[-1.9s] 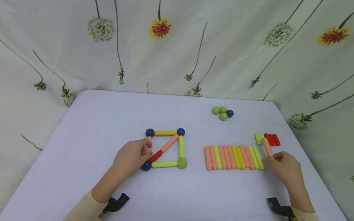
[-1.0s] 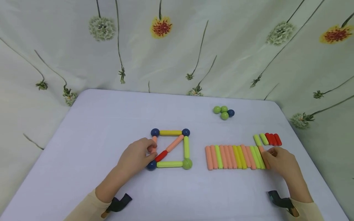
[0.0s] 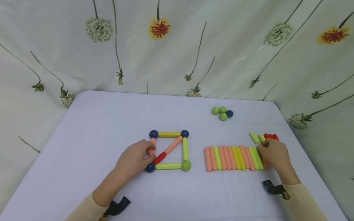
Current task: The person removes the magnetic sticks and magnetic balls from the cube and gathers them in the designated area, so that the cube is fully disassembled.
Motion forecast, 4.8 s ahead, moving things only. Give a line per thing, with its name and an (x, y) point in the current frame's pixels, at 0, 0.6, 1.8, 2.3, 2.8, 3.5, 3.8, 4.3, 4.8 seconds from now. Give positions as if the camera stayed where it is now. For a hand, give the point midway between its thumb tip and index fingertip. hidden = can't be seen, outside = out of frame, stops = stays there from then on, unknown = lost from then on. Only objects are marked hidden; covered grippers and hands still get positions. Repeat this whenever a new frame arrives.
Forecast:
long pink magnetic stick: (264, 160) (263, 159) (257, 158) stops
long light green magnetic stick: (185, 149) (185, 149) (185, 149) (185, 149) (185, 149) (185, 149) (185, 149) (179, 151) (180, 149)
long pink magnetic stick: (153, 149) (153, 148) (151, 149) (151, 149) (151, 149) (151, 149) (149, 150) (146, 152) (143, 152)
left hand: (149, 154) (149, 154) (147, 154) (147, 154) (147, 154) (146, 155) (145, 155) (141, 157) (140, 157)
right hand: (253, 148) (253, 151) (248, 134) (251, 138) (257, 142) (231, 142) (195, 151) (174, 163) (176, 159)

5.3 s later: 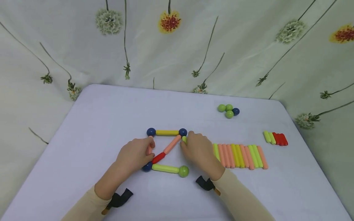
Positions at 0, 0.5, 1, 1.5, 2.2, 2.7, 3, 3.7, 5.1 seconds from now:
long light green magnetic stick: (185, 142) (186, 149) (215, 146) (268, 155) stops
green magnetic ball: (184, 171) (184, 171) (184, 171) (184, 171) (184, 171) (184, 171) (193, 169) (192, 168) (218, 113)
right hand: (178, 144) (179, 140) (203, 135) (257, 145) (259, 148) (200, 160) (177, 169) (176, 168) (214, 116)

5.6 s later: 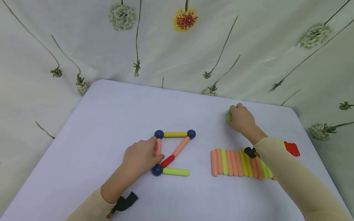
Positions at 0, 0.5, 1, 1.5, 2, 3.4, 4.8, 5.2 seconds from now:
dark blue magnetic ball: (191, 134) (191, 134) (191, 134) (191, 134) (191, 133) (196, 126) (259, 122) (253, 122)
right hand: (224, 119) (225, 119) (226, 118) (192, 127) (180, 135) (185, 127) (248, 120) (244, 122)

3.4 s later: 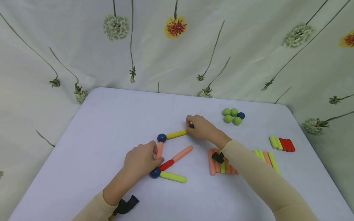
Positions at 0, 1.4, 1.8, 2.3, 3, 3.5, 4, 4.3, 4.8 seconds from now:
dark blue magnetic ball: (191, 127) (252, 120) (246, 121) stops
long pink magnetic stick: (183, 153) (183, 153) (183, 153) (183, 153) (183, 153) (183, 153) (176, 158) (175, 159) (179, 157)
right hand: (181, 128) (242, 119) (239, 121) (239, 122) (242, 122) (221, 126) (168, 158) (166, 160) (172, 155)

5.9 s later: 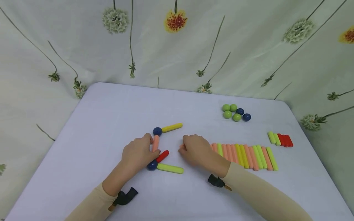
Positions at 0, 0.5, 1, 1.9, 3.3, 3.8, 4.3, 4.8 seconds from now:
long pink magnetic stick: (182, 154) (190, 157) (204, 153) (208, 155) stops
long light green magnetic stick: (170, 168) (170, 168) (170, 168) (175, 170) (175, 177) (187, 170) (201, 153) (203, 152)
right hand: (178, 150) (184, 160) (195, 157) (162, 170) (164, 172) (183, 173) (196, 158) (169, 162)

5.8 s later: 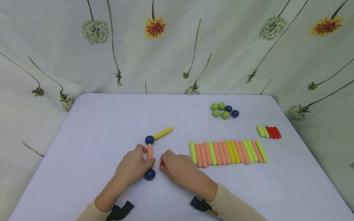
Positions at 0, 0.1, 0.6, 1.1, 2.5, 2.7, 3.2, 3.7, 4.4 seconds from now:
short red magnetic stick: (162, 164) (169, 159) (229, 133) (289, 130) (277, 129) stops
dark blue magnetic ball: (150, 174) (150, 174) (150, 174) (150, 174) (150, 174) (150, 174) (150, 174) (155, 175) (188, 158)
right hand: (155, 165) (161, 160) (223, 134) (282, 133) (268, 127) (233, 131) (164, 166) (146, 178) (180, 159)

